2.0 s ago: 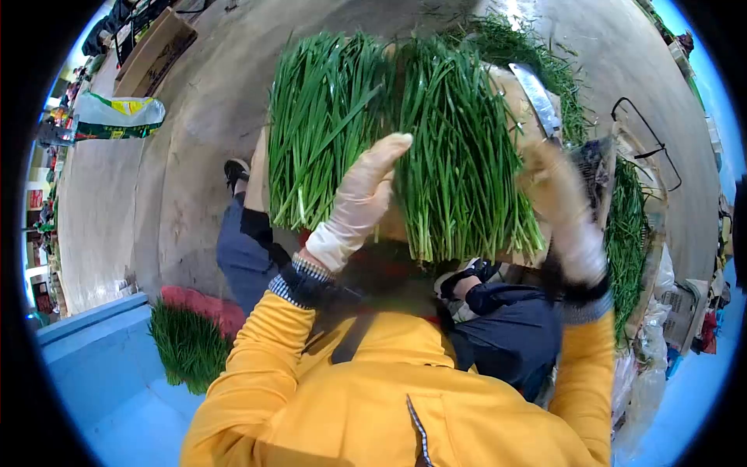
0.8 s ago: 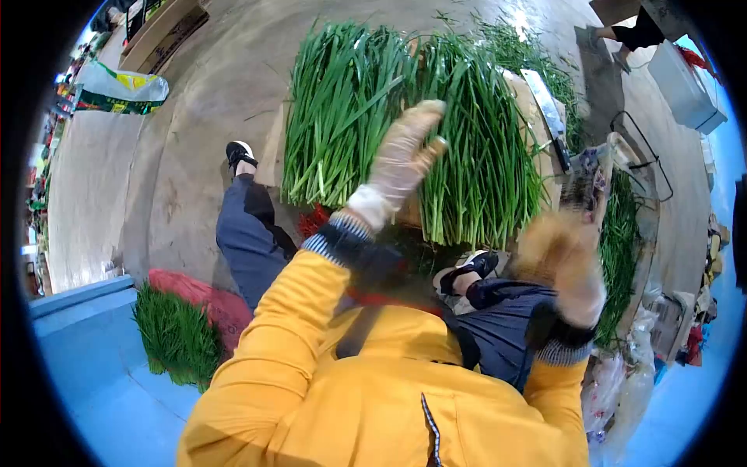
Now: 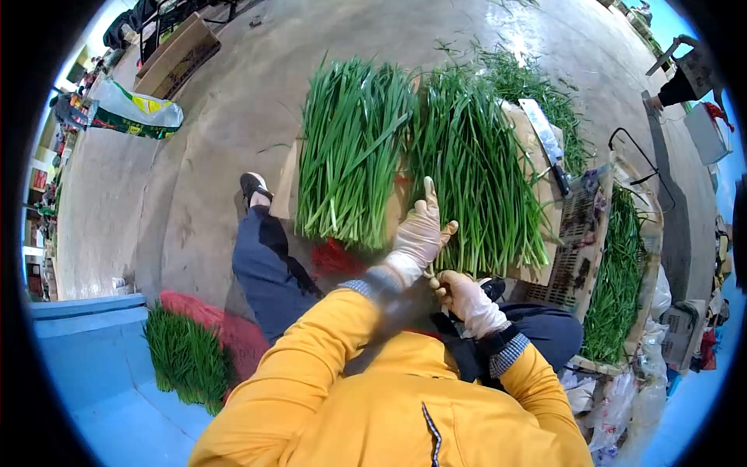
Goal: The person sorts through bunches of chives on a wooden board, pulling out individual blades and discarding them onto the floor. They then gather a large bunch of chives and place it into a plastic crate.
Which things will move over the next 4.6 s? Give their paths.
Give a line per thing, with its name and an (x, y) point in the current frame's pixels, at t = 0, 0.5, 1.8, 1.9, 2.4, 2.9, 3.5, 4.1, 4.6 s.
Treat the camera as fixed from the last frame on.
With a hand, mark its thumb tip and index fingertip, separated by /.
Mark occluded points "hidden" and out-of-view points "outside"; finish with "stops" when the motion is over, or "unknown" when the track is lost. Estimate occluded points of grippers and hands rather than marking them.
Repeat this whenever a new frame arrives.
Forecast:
large bunch of green chives: (473, 173) (473, 173) (489, 176) (489, 177) (501, 170) (500, 177) (490, 174) stops
left hand: (452, 222)/(423, 175) (447, 197)/(401, 162) (466, 199)/(439, 167) (457, 196)/(433, 161) (507, 189)/(477, 160) (457, 197)/(441, 167) (451, 168)/(438, 131) (469, 181)/(483, 156) (469, 182)/(483, 156)
right hand: (436, 273)/(431, 277) (575, 162)/(578, 137) (539, 214)/(538, 210) (535, 230)/(534, 225) (506, 219)/(522, 186) (539, 222)/(546, 206) (506, 233)/(505, 211) (458, 265)/(457, 261) (722, 179)/(717, 154)

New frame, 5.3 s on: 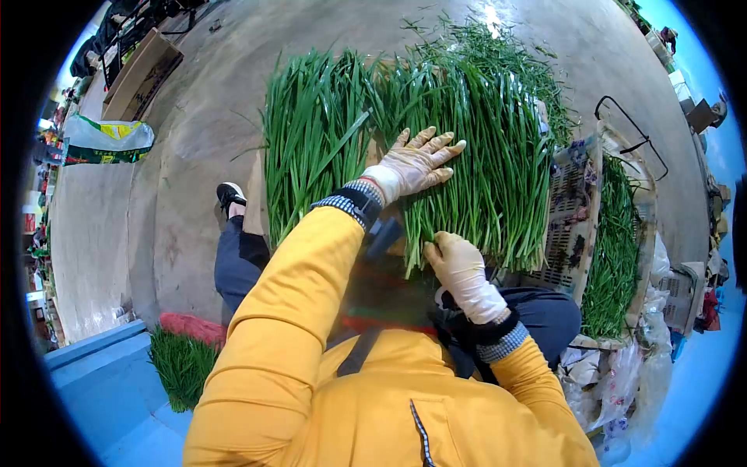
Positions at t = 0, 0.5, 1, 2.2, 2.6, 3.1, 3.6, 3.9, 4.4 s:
single chive blade: (430, 231) (515, 327) hidden hidden hidden hidden hidden hidden hidden
single chive blade: hidden hidden hidden hidden hidden hidden (478, 278) (481, 265) (726, 275)
left hand: (447, 172)/(461, 140) (447, 173)/(459, 142) (474, 201)/(506, 167) (446, 198)/(477, 179) (447, 199)/(475, 178) (477, 236)/(508, 230) (476, 236)/(505, 231) (479, 213)/(510, 190) (456, 204)/(478, 175)
right hand: (427, 245)/(439, 242) (613, 307)/(599, 293) (493, 225)/(490, 203) (488, 206)/(489, 198) (476, 285)/(480, 281) (491, 290)/(489, 285) (568, 210)/(567, 194) (474, 290)/(460, 282) (687, 409)/(693, 396)

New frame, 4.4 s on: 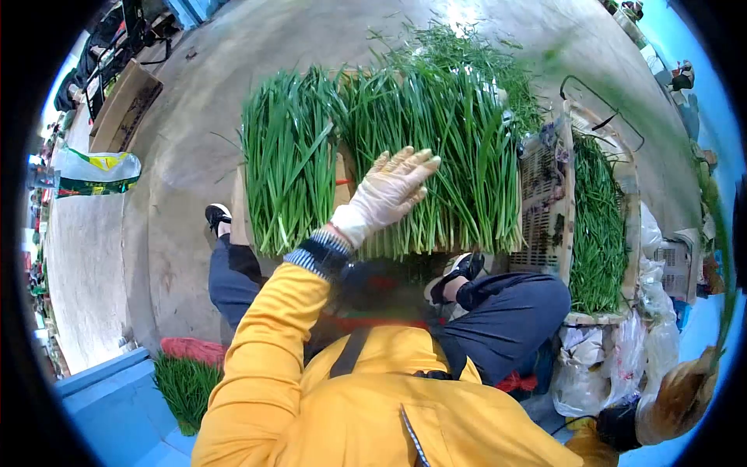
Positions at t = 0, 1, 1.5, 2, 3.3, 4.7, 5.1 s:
left hand: (422, 194)/(439, 163) (391, 151)/(405, 157) (410, 163)/(415, 162) (382, 177)/(367, 150) (401, 195)/(387, 155) (427, 198)/(428, 162) (409, 181)/(356, 145)
right hand: (699, 366)/(703, 352) (443, 319)/(432, 325) (439, 192)/(440, 164) (459, 159)/(448, 130) (428, 161)/(445, 173) (461, 123)/(470, 99) (473, 197)/(513, 162)

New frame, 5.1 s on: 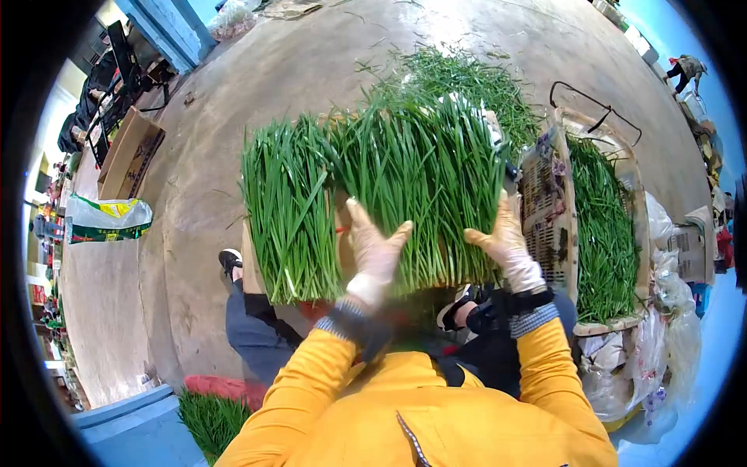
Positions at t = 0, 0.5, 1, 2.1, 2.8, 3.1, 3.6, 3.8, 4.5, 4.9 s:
left hand: (403, 224)/(349, 194) (402, 209)/(383, 163) (430, 233)/(446, 203) (436, 226)/(432, 203) (444, 233)/(467, 200) (443, 234)/(465, 201) (445, 234)/(469, 202) (443, 240)/(470, 216) (437, 255)/(448, 224) (397, 208)/(422, 204)
right hand: (470, 229)/(507, 187) (469, 235)/(483, 197) (436, 319)/(430, 316) (507, 188)/(515, 156) (502, 231)/(510, 201) (476, 255)/(468, 245) (508, 245)/(487, 224) (504, 196)/(500, 183) (510, 197)/(512, 191) (506, 268)/(510, 258)

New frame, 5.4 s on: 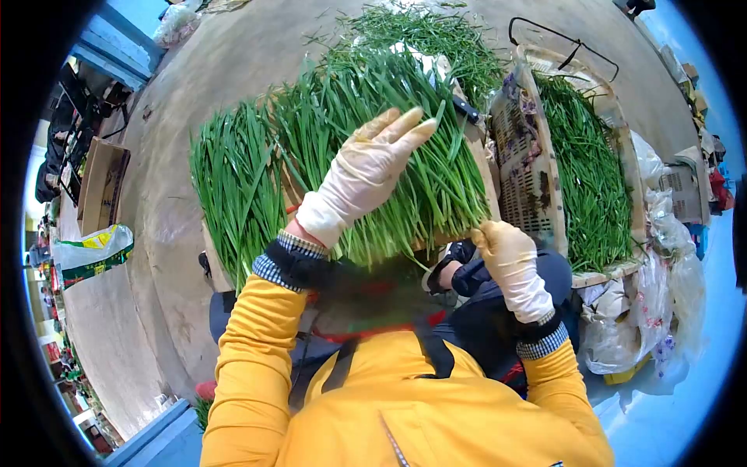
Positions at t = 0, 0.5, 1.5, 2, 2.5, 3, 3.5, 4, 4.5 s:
large bunch of green chives: (379, 152) (379, 152) (379, 152) (379, 152) (379, 152) (379, 152) (356, 136) (377, 148) (380, 155)
left hand: (399, 149)/(433, 121) (437, 199)/(456, 159) (431, 205)/(451, 163) (411, 283)/(424, 268) (412, 218)/(432, 187) (404, 201)/(406, 161) (369, 172)/(339, 156) (332, 189)/(329, 185) (320, 203)/(291, 183)
right hand: (474, 229)/(483, 232) (434, 252)/(451, 259) (623, 69)/(599, 47) (436, 169)/(424, 158) (405, 244)/(396, 234) (426, 225)/(413, 208) (381, 189)/(409, 137) (431, 181)/(461, 140) (460, 167)/(468, 144)

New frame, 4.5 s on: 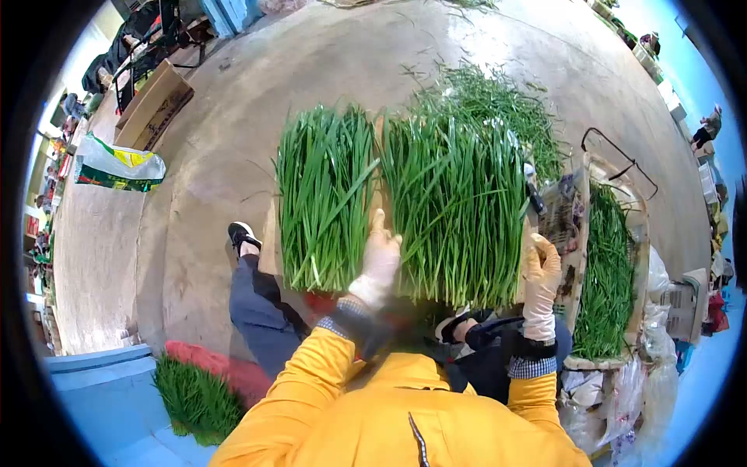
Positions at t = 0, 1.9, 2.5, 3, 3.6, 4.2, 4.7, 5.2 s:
left hand: (402, 233)/(380, 204) (446, 235)/(413, 192) (424, 231)/(400, 199) (459, 247)/(485, 213) unknown
right hand: (526, 246)/(536, 230) (550, 203)/(564, 187) (515, 238)/(518, 227) (501, 254)/(515, 232) (497, 303)/(490, 300) (451, 274)/(450, 260) (516, 290)/(521, 283) (515, 270)/(528, 250)

